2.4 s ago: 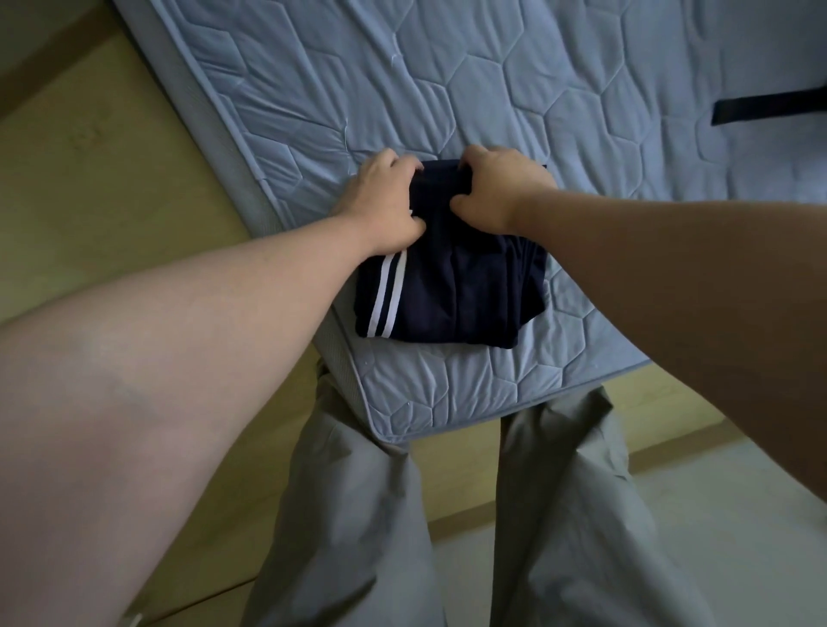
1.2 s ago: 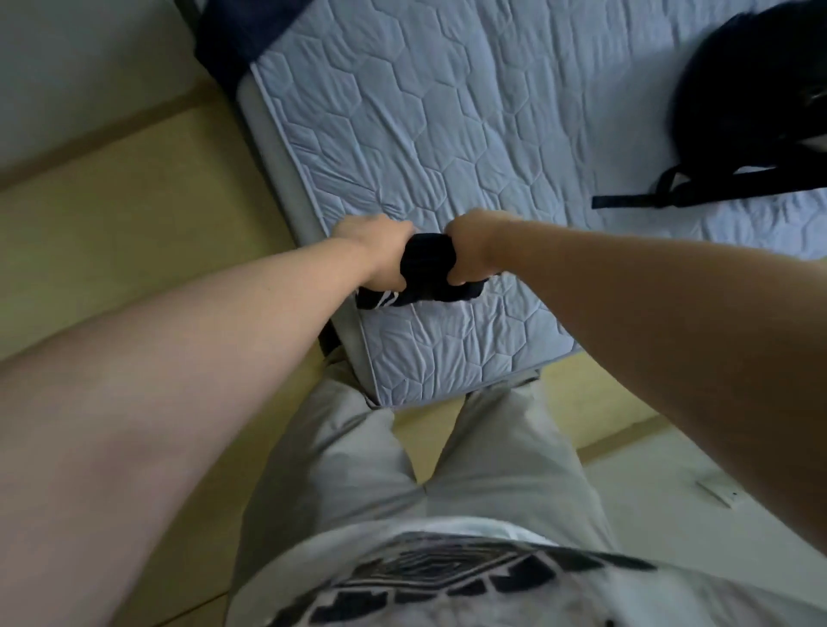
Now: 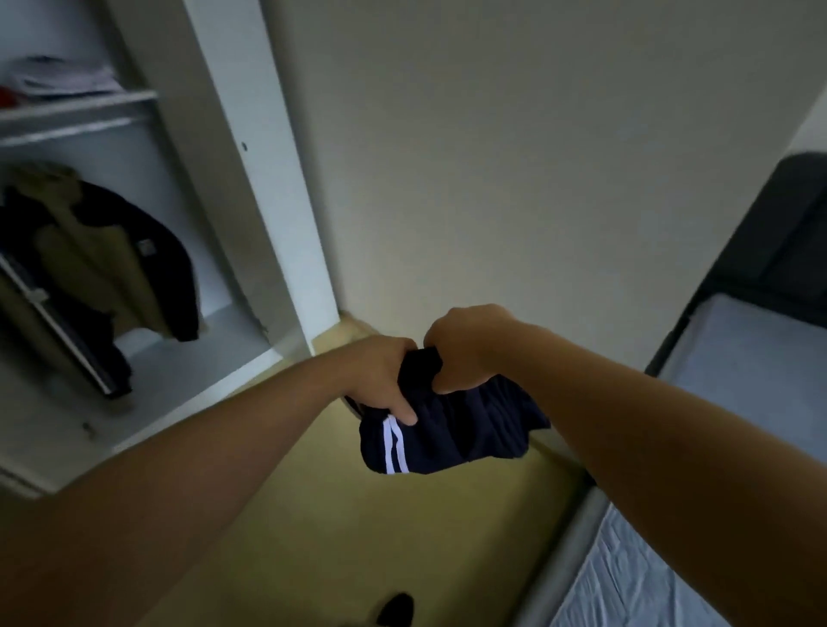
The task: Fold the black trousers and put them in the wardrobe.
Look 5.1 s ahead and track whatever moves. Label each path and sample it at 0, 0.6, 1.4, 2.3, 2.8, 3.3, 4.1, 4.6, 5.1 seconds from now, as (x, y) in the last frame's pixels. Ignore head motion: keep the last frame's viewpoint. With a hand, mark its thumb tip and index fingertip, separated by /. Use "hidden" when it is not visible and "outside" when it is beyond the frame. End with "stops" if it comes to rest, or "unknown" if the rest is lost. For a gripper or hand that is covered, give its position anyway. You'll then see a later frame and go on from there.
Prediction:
black trousers with white stripes: (446, 416) (237, 370) (158, 244) outside outside outside outside outside outside
folded red garment: (6, 97) (6, 97) (6, 97) (6, 97) (6, 97) (6, 97) (6, 97) outside outside
left hand: (415, 421)/(422, 372) (245, 349)/(240, 348) (166, 235)/(138, 253) outside outside outside outside outside outside
right hand: (436, 384)/(441, 369) (256, 319)/(255, 307) (195, 231)/(193, 278) outside outside outside outside outside outside

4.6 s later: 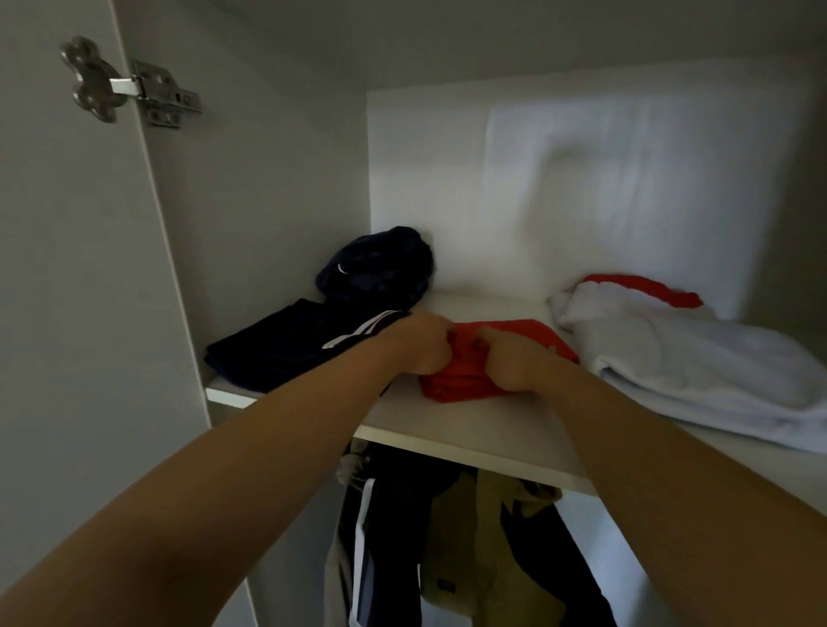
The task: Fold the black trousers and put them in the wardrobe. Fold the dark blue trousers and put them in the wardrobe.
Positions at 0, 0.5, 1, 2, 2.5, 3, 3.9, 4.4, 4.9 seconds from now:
folded red garment: (485, 359) (499, 365) (540, 370) (493, 454) hidden hidden hidden hidden hidden
folded white garment: (711, 375) (711, 375) (808, 397) (773, 525) hidden hidden hidden hidden hidden
left hand: (443, 342)/(443, 344) (497, 366)/(477, 336) (538, 373)/(532, 345) outside unknown
right hand: (488, 359)/(474, 340) (498, 349)/(494, 346) (611, 385)/(631, 343) unknown

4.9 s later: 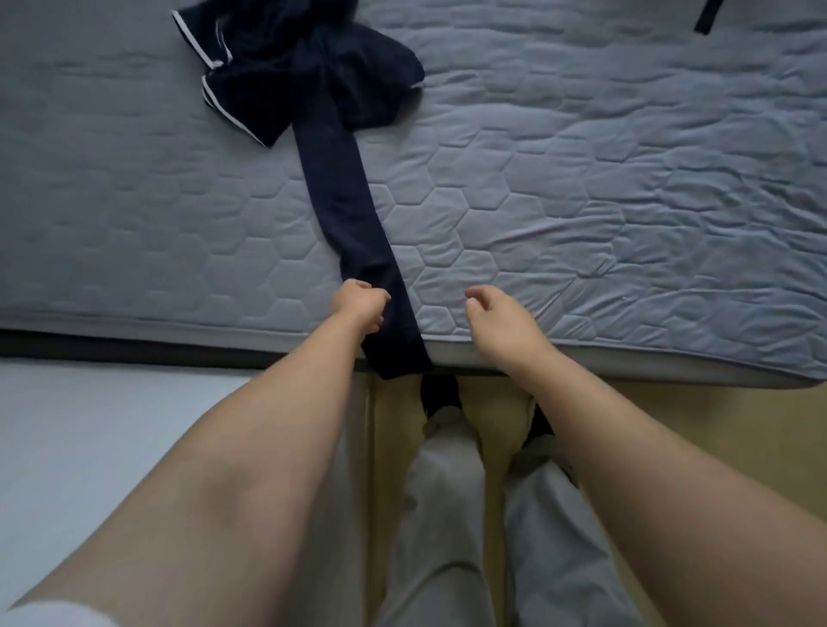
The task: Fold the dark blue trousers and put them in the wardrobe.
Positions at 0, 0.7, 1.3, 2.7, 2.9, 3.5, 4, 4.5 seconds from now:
dark blue trousers with white stripes: (317, 84) (335, 91) (457, 179) outside outside outside outside hidden
left hand: (385, 298)/(370, 289) (379, 235)/(384, 218) unknown
right hand: (472, 297)/(469, 289) (485, 274)/(481, 274) unknown

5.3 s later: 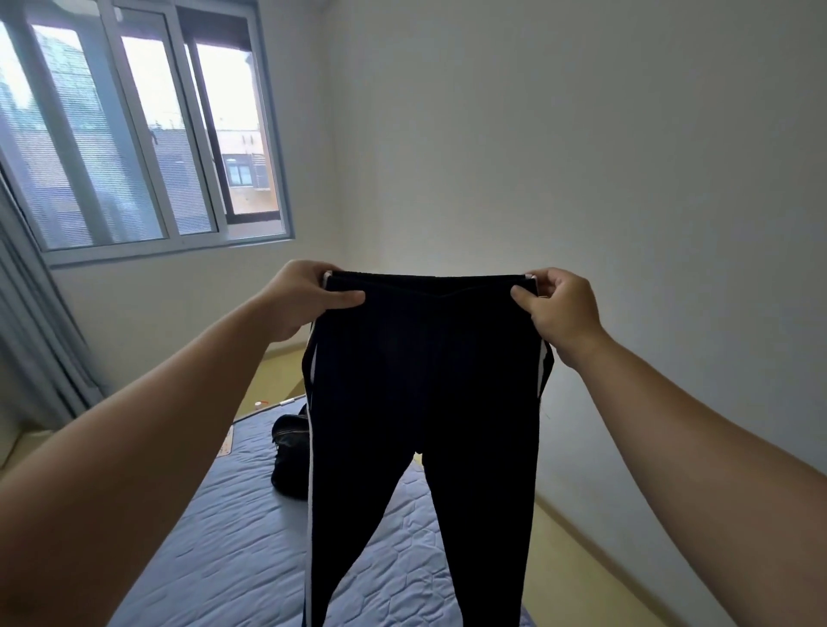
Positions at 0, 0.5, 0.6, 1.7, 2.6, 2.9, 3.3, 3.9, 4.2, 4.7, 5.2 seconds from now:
dark blue trousers with white stripes: (424, 427) (419, 453) (419, 454) (400, 456) (395, 456) (370, 459) (368, 462) (402, 471) (394, 476) (382, 480) (424, 446)
left hand: (360, 298)/(356, 288) (337, 302)/(341, 294) (338, 312)/(338, 306) (345, 337)/(357, 334) (371, 320)/(375, 321) (356, 321)/(361, 314) (346, 312)/(352, 299) (358, 328)/(357, 297) (359, 322)/(358, 318) (356, 323)/(366, 332) (381, 337)/(395, 328)
right hand: (513, 289)/(520, 281) (494, 293)/(505, 286) (491, 299)/(500, 291) (482, 334)/(459, 334) (401, 340)/(388, 336) (408, 380)/(398, 364) (390, 326)/(411, 329) (402, 326)/(417, 326) (401, 323)/(417, 314) (402, 331)/(416, 325) (431, 324)/(433, 306)

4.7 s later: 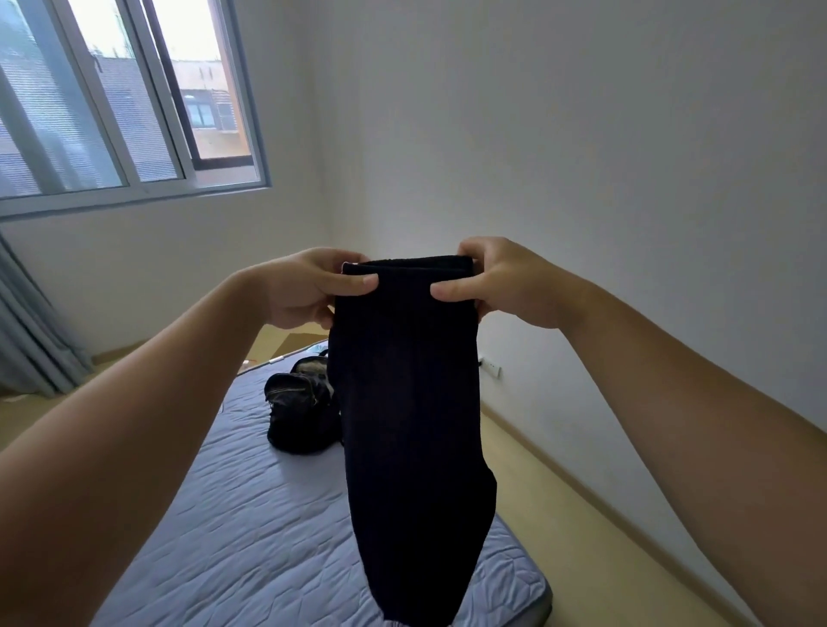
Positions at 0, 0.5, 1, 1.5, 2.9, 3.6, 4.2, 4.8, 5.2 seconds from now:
dark blue trousers with white stripes: (416, 452) (444, 410) (450, 340) (409, 381) (336, 596) (387, 595) stops
left hand: (379, 281)/(385, 290) (393, 295)/(407, 284) (409, 261)/(412, 242) (360, 355)/(365, 332) (286, 622)/(305, 599) (391, 520)/(396, 504) (399, 511)/(404, 506) stops
right hand: (433, 289)/(447, 282) (449, 280)/(450, 260) (455, 249)/(452, 234) (412, 345)/(402, 328) outside/(339, 621) (415, 535)/(422, 525) (422, 524)/(429, 517) (424, 529)/(432, 523) (418, 534)/(421, 527)

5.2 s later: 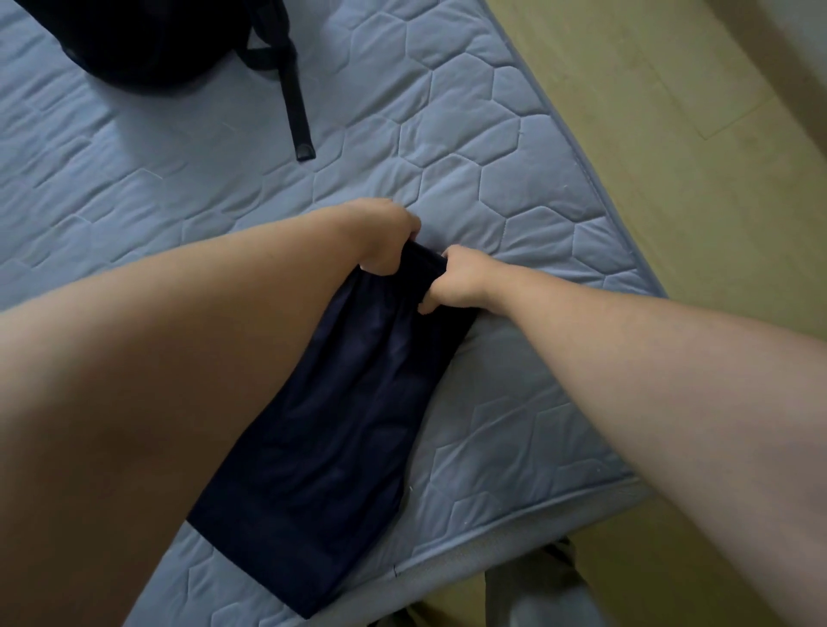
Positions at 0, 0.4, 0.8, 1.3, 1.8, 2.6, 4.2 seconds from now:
dark blue trousers with white stripes: (342, 427) (339, 428) (375, 396) (284, 469) (311, 444) (304, 466) hidden
left hand: (379, 256)/(402, 242) (358, 273)/(384, 263) (412, 241)/(428, 215) (248, 379)/(275, 350) (210, 461)/(227, 443) (253, 492)/(258, 476) unknown
right hand: (419, 311)/(434, 282) (418, 318)/(422, 299) (469, 286)/(490, 264) (311, 469)/(326, 425) (276, 525)/(262, 479) (287, 554)/(239, 568) unknown

